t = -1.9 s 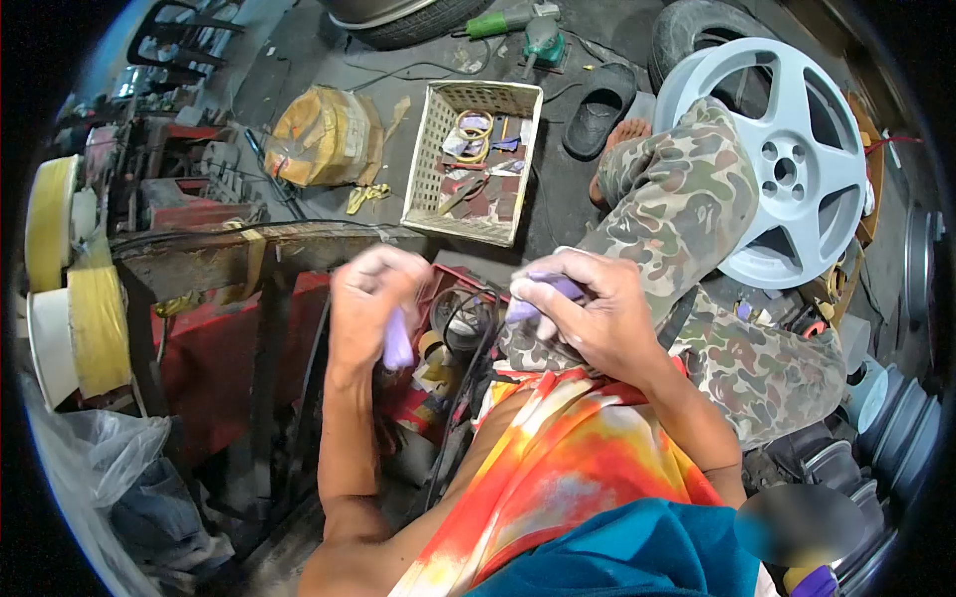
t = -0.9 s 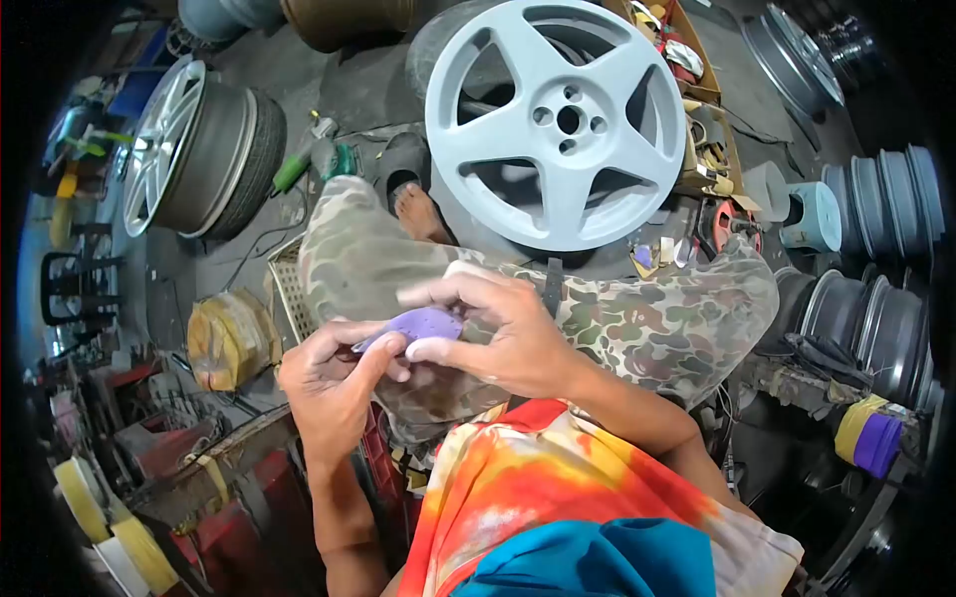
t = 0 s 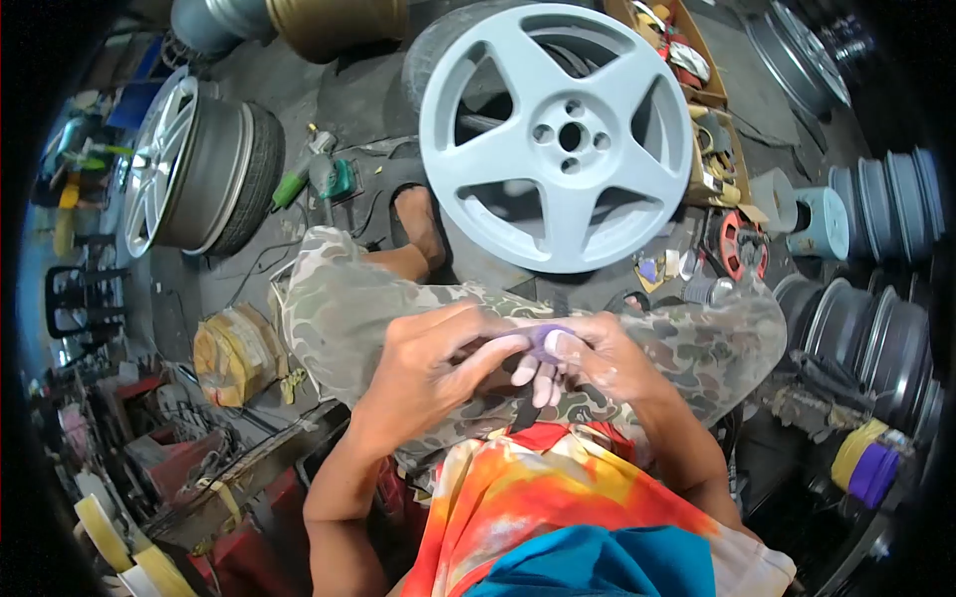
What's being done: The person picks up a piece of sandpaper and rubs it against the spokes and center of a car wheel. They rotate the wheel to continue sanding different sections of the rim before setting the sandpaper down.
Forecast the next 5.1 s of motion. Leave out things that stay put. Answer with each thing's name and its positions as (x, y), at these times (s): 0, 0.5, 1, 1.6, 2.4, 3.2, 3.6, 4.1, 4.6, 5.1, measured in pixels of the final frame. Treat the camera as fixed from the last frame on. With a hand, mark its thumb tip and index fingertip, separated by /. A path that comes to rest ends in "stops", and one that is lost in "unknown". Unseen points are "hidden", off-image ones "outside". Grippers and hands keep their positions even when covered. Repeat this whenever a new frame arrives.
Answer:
purple sandpaper piece: (550, 342) (494, 126) (470, 139) (448, 148) (451, 152) (510, 117) (510, 83) (502, 72) (490, 54) (513, 86)
left hand: (510, 340)/(508, 325) (356, 183)/(347, 189) (513, 353)/(503, 337) (520, 306)/(521, 286) (513, 298)/(512, 291) (489, 283)/(488, 274) (501, 306)/(512, 290) (501, 308)/(511, 298) (507, 318)/(521, 308) (522, 317)/(530, 304)
right hand: (542, 342)/(503, 339) (508, 137)/(491, 116) (475, 154)/(466, 135) (436, 152)/(456, 151) (450, 160)/(456, 153) (501, 128)/(501, 116) (520, 87)/(501, 77) (512, 68)/(501, 63) (509, 57)/(479, 52) (527, 89)/(510, 83)

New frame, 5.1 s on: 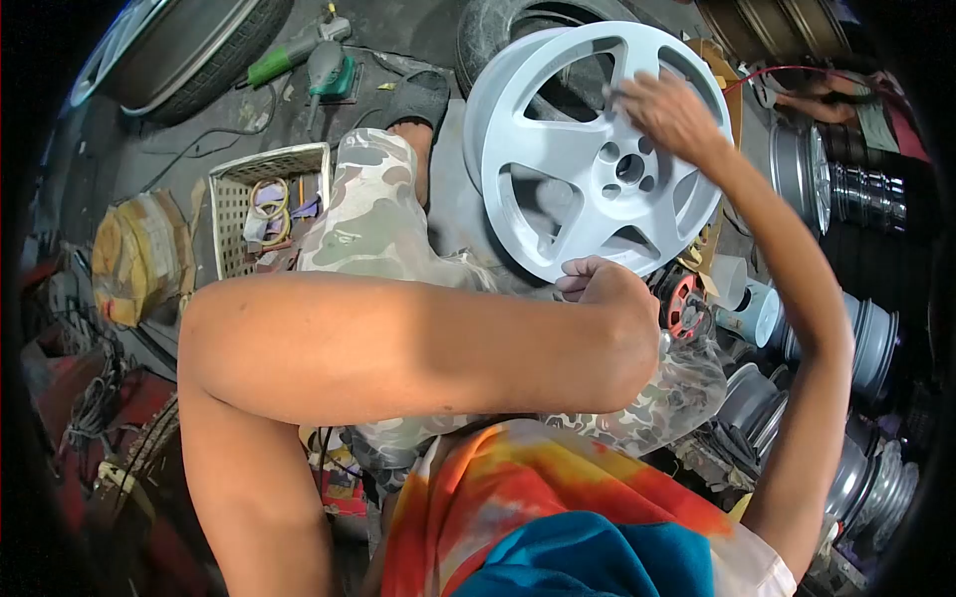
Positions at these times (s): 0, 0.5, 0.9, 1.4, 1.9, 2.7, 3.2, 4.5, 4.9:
light gray five-spoke wheel rim: (612, 157) (612, 157) (614, 157) (608, 158) (599, 157) (596, 155) (594, 157) (557, 136) (575, 175)
purple sandpaper piece: (615, 97) (554, 122) (622, 54) (726, 133) (681, 134) (723, 145) (676, 135) (687, 255) (702, 258)
left hand: (575, 356)/(576, 340) (564, 352)/(569, 343) (588, 329)/(577, 325) (606, 196)/(571, 170) (567, 163)/(552, 147) (552, 165)/(548, 158) (607, 171)/(591, 148) (680, 63)/(695, 40) (736, 120)/(721, 92)
right hand: (626, 109)/(613, 92) (553, 129)/(558, 131) (628, 74)/(616, 50) (715, 129)/(712, 120) (675, 138)/(672, 132) (704, 147)/(710, 128) (670, 127)/(670, 118) (683, 256)/(684, 251) (702, 255)/(702, 245)

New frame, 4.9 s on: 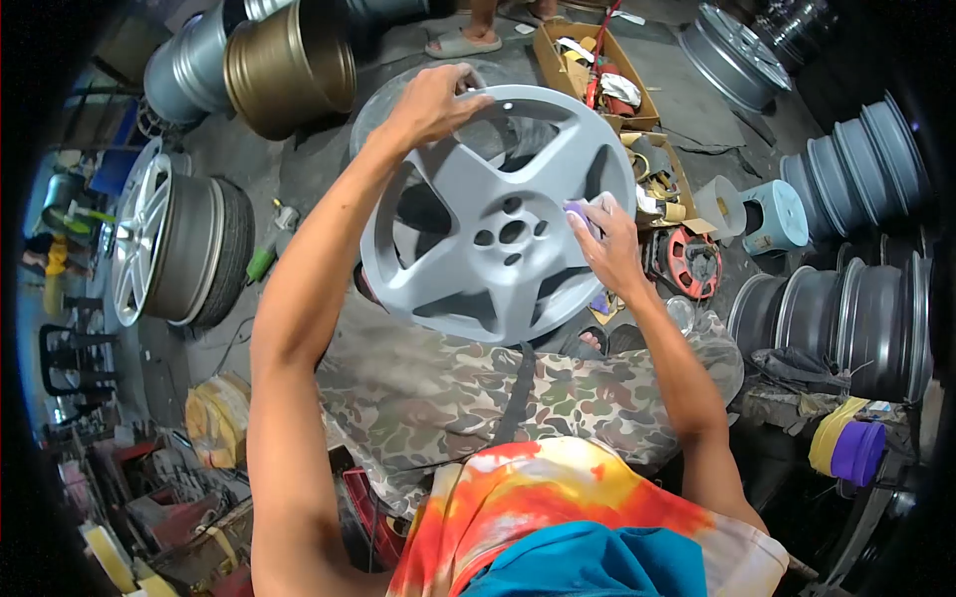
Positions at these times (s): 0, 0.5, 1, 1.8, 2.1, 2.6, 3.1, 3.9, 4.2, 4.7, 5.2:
light gray five-spoke wheel rim: (503, 219) (504, 246) (509, 248) (513, 242) (515, 242) (512, 235) (515, 244) (507, 243) (515, 249) (521, 252) (528, 252)
purple sandpaper piece: (580, 215) (505, 197) (460, 198) (482, 211) (469, 204) (502, 219) (464, 204) (559, 274) (566, 197) (515, 292) (506, 290)
left hand: (487, 93)/(469, 84) (498, 130)/(499, 123) (469, 121)/(486, 139) (447, 98)/(473, 124) (459, 102)/(479, 123) (465, 104)/(477, 128) (486, 139)/(492, 145) (488, 159)/(490, 127) (497, 155)/(500, 143) (493, 166)/(499, 151) (503, 174)/(509, 158)
right hand: (573, 213)/(575, 204) (502, 204)/(501, 200) (458, 212)/(460, 194) (474, 229)/(479, 207) (464, 225)/(465, 197) (486, 229)/(492, 200) (454, 210)/(458, 189) (556, 283)/(553, 274) (570, 212)/(561, 189) (531, 285)/(519, 283) (505, 289)/(498, 285)

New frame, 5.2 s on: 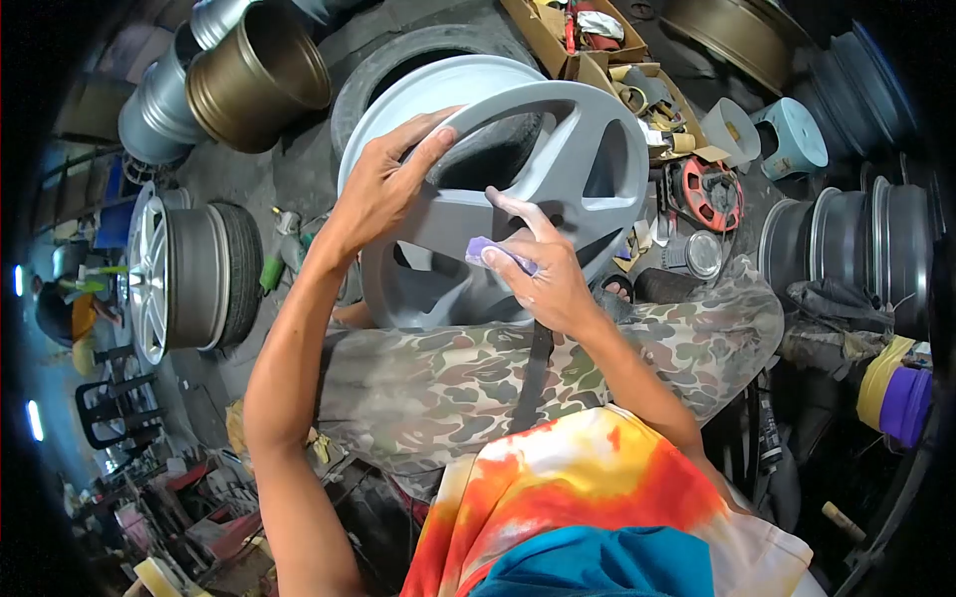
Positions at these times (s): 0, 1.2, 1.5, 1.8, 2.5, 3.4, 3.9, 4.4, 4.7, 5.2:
purple sandpaper piece: (493, 255) (456, 186) (460, 183) (473, 186) (471, 182) (461, 202) (433, 195) (447, 203) (440, 198) (521, 186)
left hand: (452, 129)/(464, 111) (458, 126)/(468, 107) (450, 121)/(457, 104) (442, 123)/(453, 104) (442, 123)/(449, 107) (429, 124)/(439, 105) (438, 122)/(447, 104) (428, 118)/(439, 102) (430, 119)/(441, 102) (449, 120)/(450, 96)
right hand: (490, 254)/(485, 251) (467, 204)/(453, 186) (475, 199)/(465, 185) (486, 199)/(472, 183) (480, 195)/(468, 183) (475, 215)/(456, 199) (451, 202)/(433, 186) (473, 212)/(451, 198) (458, 206)/(438, 193) (538, 180)/(516, 170)

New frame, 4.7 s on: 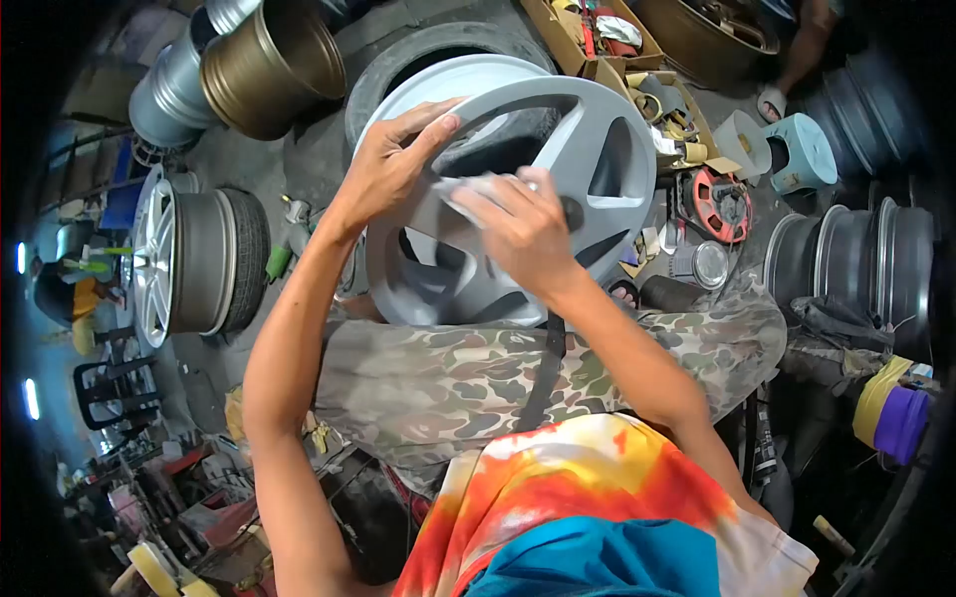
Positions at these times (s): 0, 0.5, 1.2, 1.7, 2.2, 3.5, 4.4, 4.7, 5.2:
purple sandpaper piece: (460, 197) (540, 189) (632, 195) (594, 201) (601, 206) (562, 270) (600, 219) (602, 218) (638, 213)
left hand: (456, 118)/(466, 102) (474, 120)/(475, 96) (434, 119)/(421, 92) (448, 112)/(432, 92) (440, 118)/(425, 97) (381, 152)/(371, 147) (412, 133)/(403, 123) (415, 134)/(409, 118) (424, 137)/(417, 117)
right hand: (478, 206)/(459, 191) (557, 185)/(536, 174) (639, 207)/(629, 182) (602, 221)/(590, 198) (601, 221)/(592, 200) (559, 276)/(557, 264) (597, 242)/(601, 204) (603, 240)/(607, 207) (632, 224)/(628, 207)

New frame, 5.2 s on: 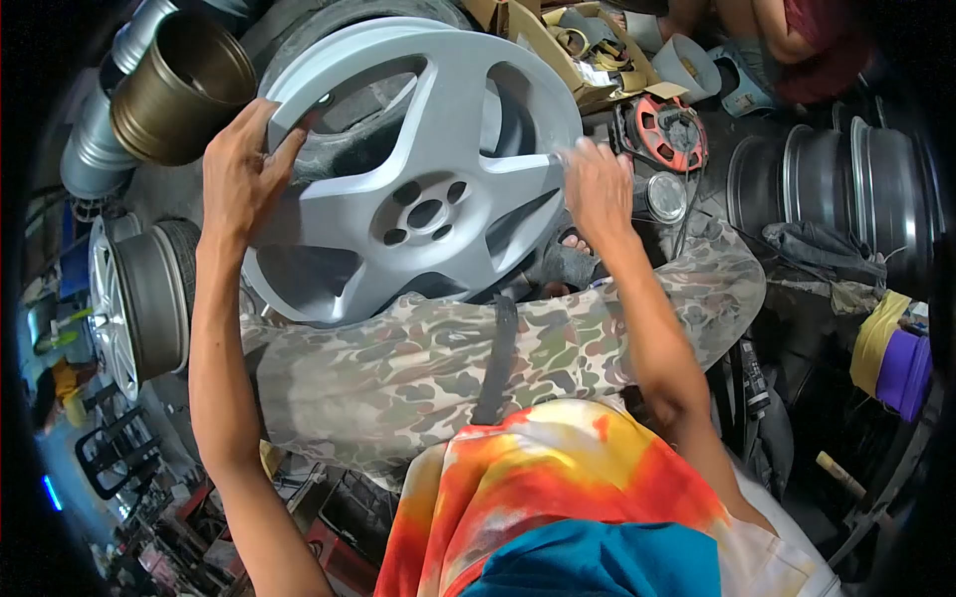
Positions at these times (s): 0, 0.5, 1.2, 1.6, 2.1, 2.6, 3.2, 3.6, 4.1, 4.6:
light gray five-spoke wheel rim: (418, 188) (408, 185) (375, 136) (396, 127) (393, 129) (394, 131) (387, 134) (388, 133) (385, 134) (381, 137)
purple sandpaper piece: (572, 154) (553, 144) (602, 209) (526, 145) (527, 154) (473, 137) (398, 172) (382, 172) (410, 168) (371, 113)
left hand: (301, 127)/(290, 108) (306, 105)/(294, 85) (284, 113)/(262, 82) (354, 216)/(320, 189) (431, 160)/(405, 112) (432, 208)/(427, 161) (274, 128)/(249, 102) (265, 121)/(257, 128) stops
right hand: (566, 167)/(559, 148) (556, 147)/(549, 138) (602, 216)/(602, 201) (533, 167)/(525, 157) (531, 173)/(528, 166) (486, 147)/(463, 133) (406, 180)/(391, 173) (394, 167)/(380, 161) (420, 172)/(406, 167) (390, 129)/(367, 125)

